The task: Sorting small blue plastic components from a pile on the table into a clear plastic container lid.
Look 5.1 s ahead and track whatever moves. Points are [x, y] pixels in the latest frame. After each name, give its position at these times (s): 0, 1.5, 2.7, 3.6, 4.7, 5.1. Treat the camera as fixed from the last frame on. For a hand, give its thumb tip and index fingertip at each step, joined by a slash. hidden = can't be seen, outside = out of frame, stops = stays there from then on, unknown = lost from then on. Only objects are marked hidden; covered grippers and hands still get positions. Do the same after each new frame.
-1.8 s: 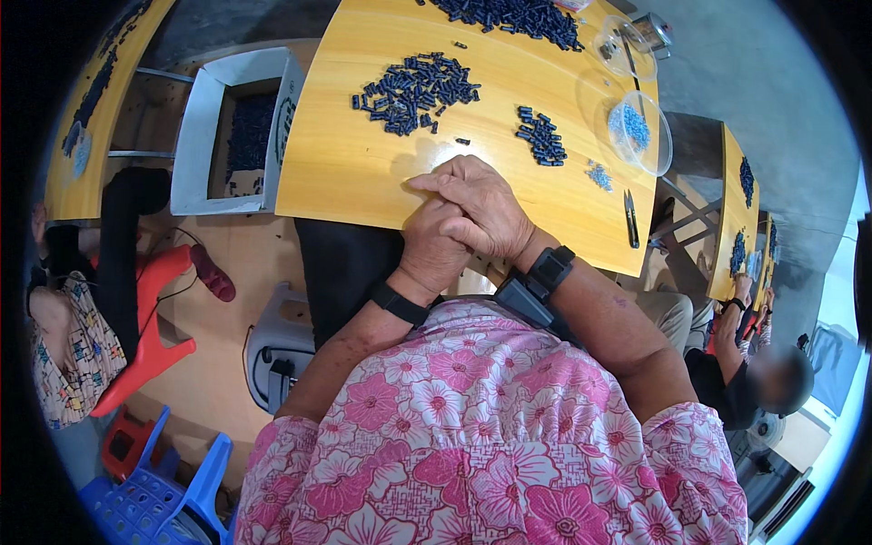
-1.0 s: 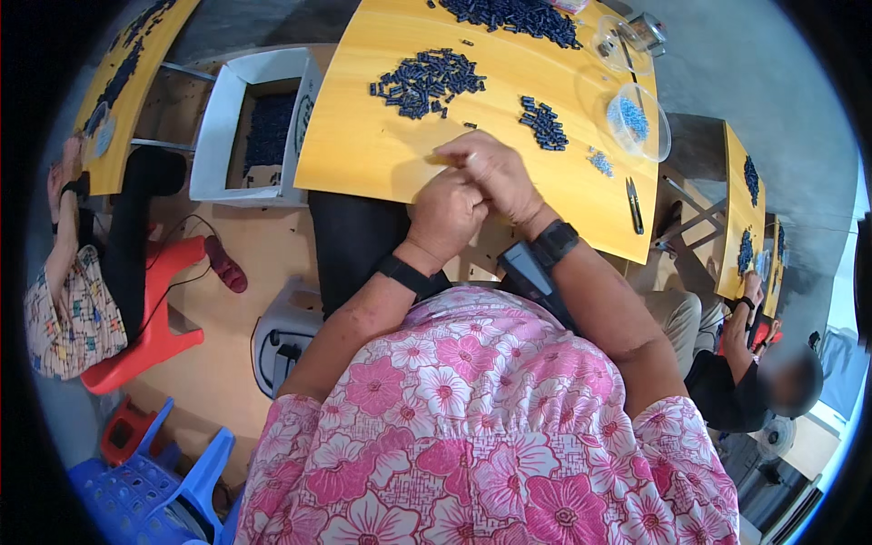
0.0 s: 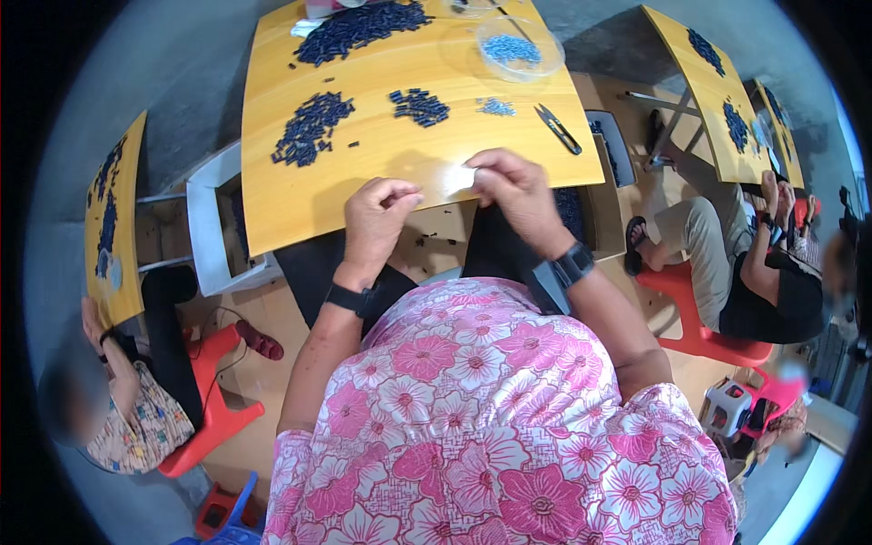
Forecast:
small dark blue plastic cap: hidden [442, 130] [433, 189] [424, 185] stops
right hand: [486, 172]/[476, 169] [453, 132]/[450, 125] [443, 191]/[436, 184] [518, 132]/[521, 123] [524, 127]/[524, 122] [526, 131]/[524, 128]

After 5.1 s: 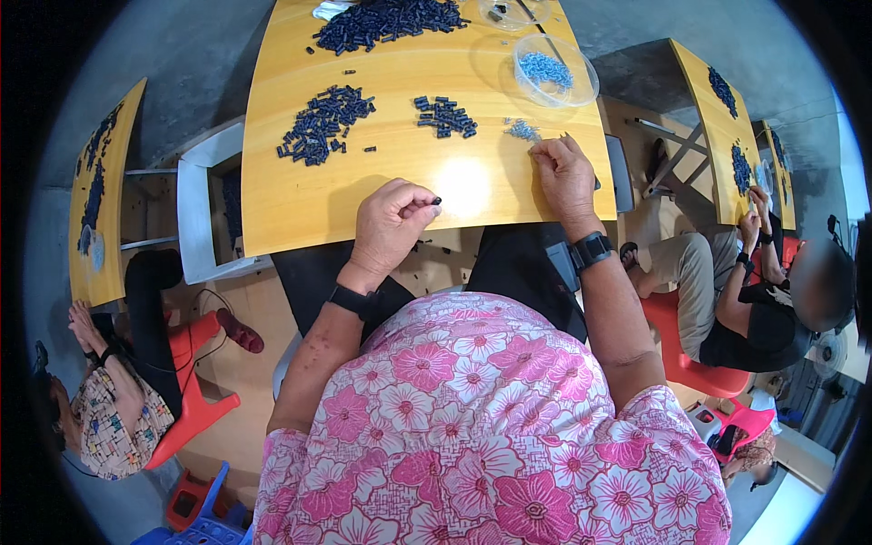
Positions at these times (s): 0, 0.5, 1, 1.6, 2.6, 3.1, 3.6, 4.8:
right hand: [542, 154]/[541, 151] [530, 166]/[528, 163] [473, 191]/[475, 186] [452, 195]/[447, 180] [450, 202]/[431, 188] [448, 199]/[431, 185] [450, 200]/[446, 182] [392, 146]/[375, 143]

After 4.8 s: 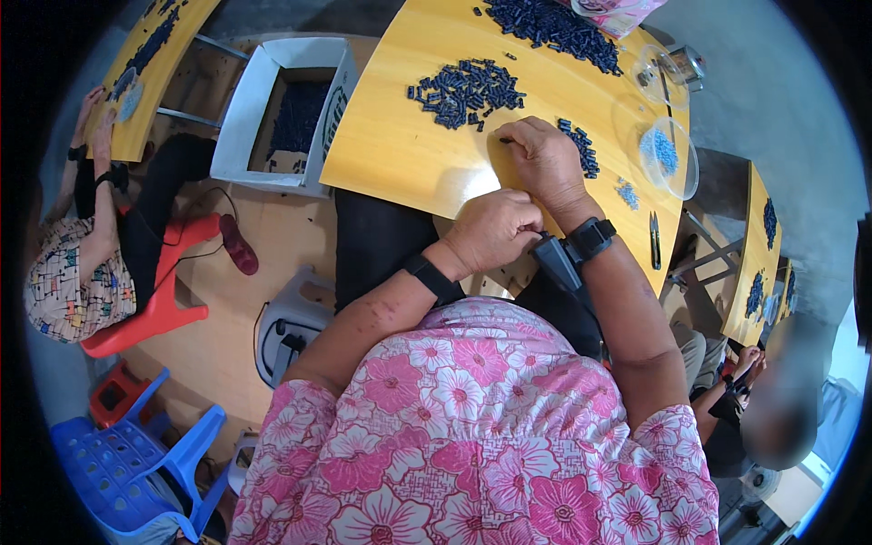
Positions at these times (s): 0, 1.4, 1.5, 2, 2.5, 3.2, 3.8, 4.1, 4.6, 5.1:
small dark blue plastic cap: hidden [539, 221] [539, 220] [537, 218] hidden hidden [533, 190] [535, 192] stops
small dark blue plastic tube: [505, 139] [550, 221] [549, 220] [546, 220] hidden hidden [551, 190] [553, 191] stops
left hand: [537, 235]/[536, 229] [530, 224]/[526, 218] [530, 225]/[526, 218] [527, 224]/[524, 218] [527, 223]/[529, 216] [534, 215]/[531, 210] [527, 197]/[525, 192] stops
right hand: [516, 146]/[502, 134] [552, 223]/[550, 210] [553, 222]/[551, 210] [549, 227]/[550, 213] [546, 232]/[545, 219] [551, 222]/[543, 210] [562, 205]/[562, 187] [546, 200]/[546, 191] [566, 199]/[569, 183] [564, 191]/[552, 188]

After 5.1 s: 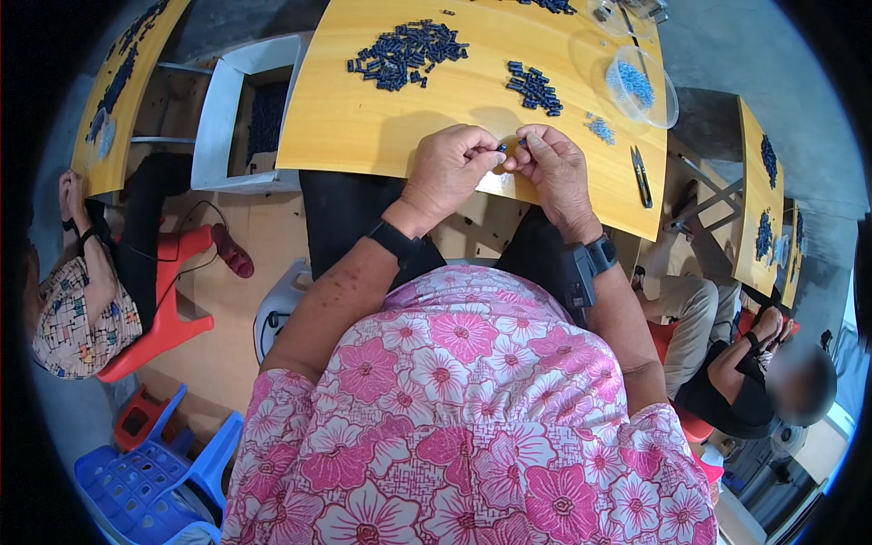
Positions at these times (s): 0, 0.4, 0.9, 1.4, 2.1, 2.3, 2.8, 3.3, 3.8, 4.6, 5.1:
small dark blue plastic cap: [501, 149] [502, 150] [502, 152] [501, 153] [499, 148] [501, 145] [499, 142] [497, 135] [498, 142] [489, 137] [494, 177]
small dark blue plastic tube: [523, 142] [511, 147] [508, 149] [505, 153] [502, 148] [504, 144] [504, 141] hidden hidden hidden hidden
left hand: [493, 155]/[490, 150] [493, 159]/[493, 154] [497, 161]/[491, 155] [496, 160]/[489, 155] [499, 156]/[494, 155] [499, 153]/[496, 155] [498, 151]/[496, 151] [497, 145]/[496, 141] [494, 151]/[494, 145] [491, 148]/[494, 144] [488, 186]/[487, 176]
right hand: [529, 136]/[516, 135] [518, 138]/[506, 141] [513, 140]/[514, 134] [509, 153]/[509, 134] [501, 155]/[500, 136] [496, 149]/[498, 136] [507, 139]/[504, 130] [513, 145]/[505, 132] [508, 145]/[503, 131] [513, 141]/[495, 141] [511, 177]/[496, 178]

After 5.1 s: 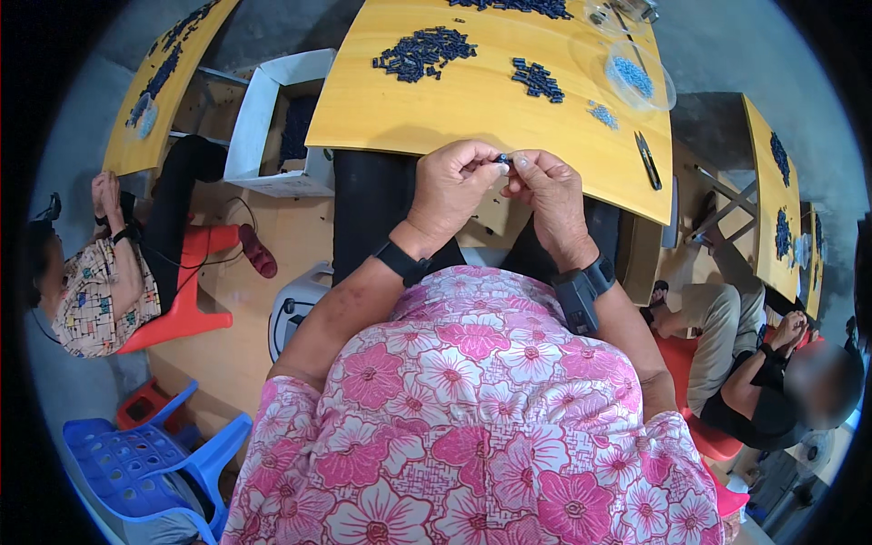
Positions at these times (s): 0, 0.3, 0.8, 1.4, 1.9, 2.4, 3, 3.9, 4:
small dark blue plastic cap: [503, 159] [522, 199] [531, 198] [529, 201] [528, 201] [527, 207] [526, 210] [519, 205] [519, 204]
left hand: [497, 167]/[496, 158] [518, 210]/[521, 207] [525, 209]/[528, 208] [521, 211]/[522, 211] [525, 212]/[521, 212] [522, 219]/[520, 217] [526, 220]/[525, 220] [519, 214]/[519, 215] [519, 214]/[519, 215]
right hand: [518, 158]/[505, 162] [547, 183]/[534, 190] [549, 190]/[541, 196] [544, 192]/[539, 198] [544, 191]/[538, 198] [538, 202]/[537, 199] [534, 202]/[531, 200] [531, 199]/[524, 195] [530, 199]/[524, 194]

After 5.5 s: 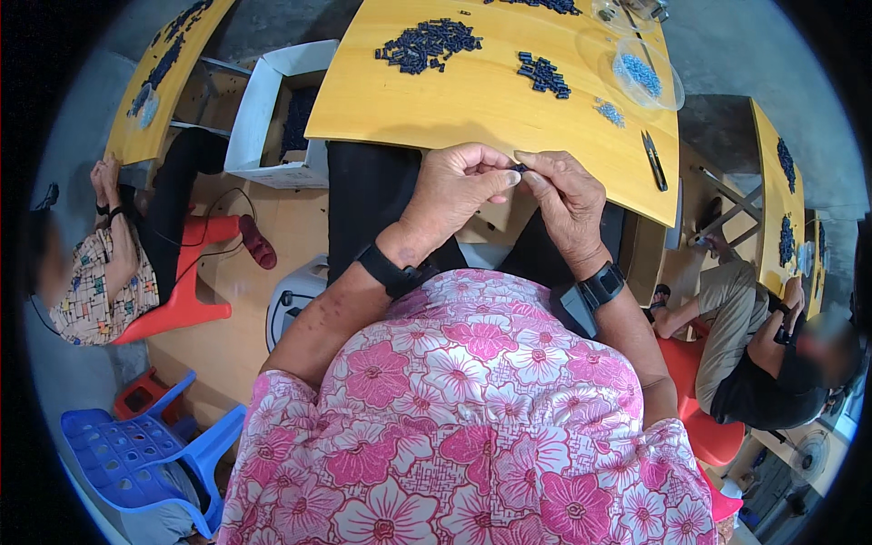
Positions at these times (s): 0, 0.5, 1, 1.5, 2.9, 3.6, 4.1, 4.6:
small dark blue plastic cap: [518, 168] [494, 133] [497, 136] [501, 139] hidden hidden hidden hidden
small dark blue plastic tube: [525, 168] [515, 152] [506, 139] [505, 139] hidden hidden hidden hidden
left hand: [512, 175]/[513, 169] [497, 139]/[496, 135] [496, 143]/[497, 135] [494, 142]/[495, 134] [497, 149]/[495, 132] [501, 143]/[492, 120] [503, 143]/[493, 120] [506, 145]/[497, 127]
right hand: [527, 180]/[520, 159] [512, 151]/[510, 138] [513, 147]/[517, 139] [511, 145]/[515, 142] [451, 88]/[450, 78] [440, 114]/[445, 102] [441, 122]/[446, 105] [439, 130]/[447, 110]

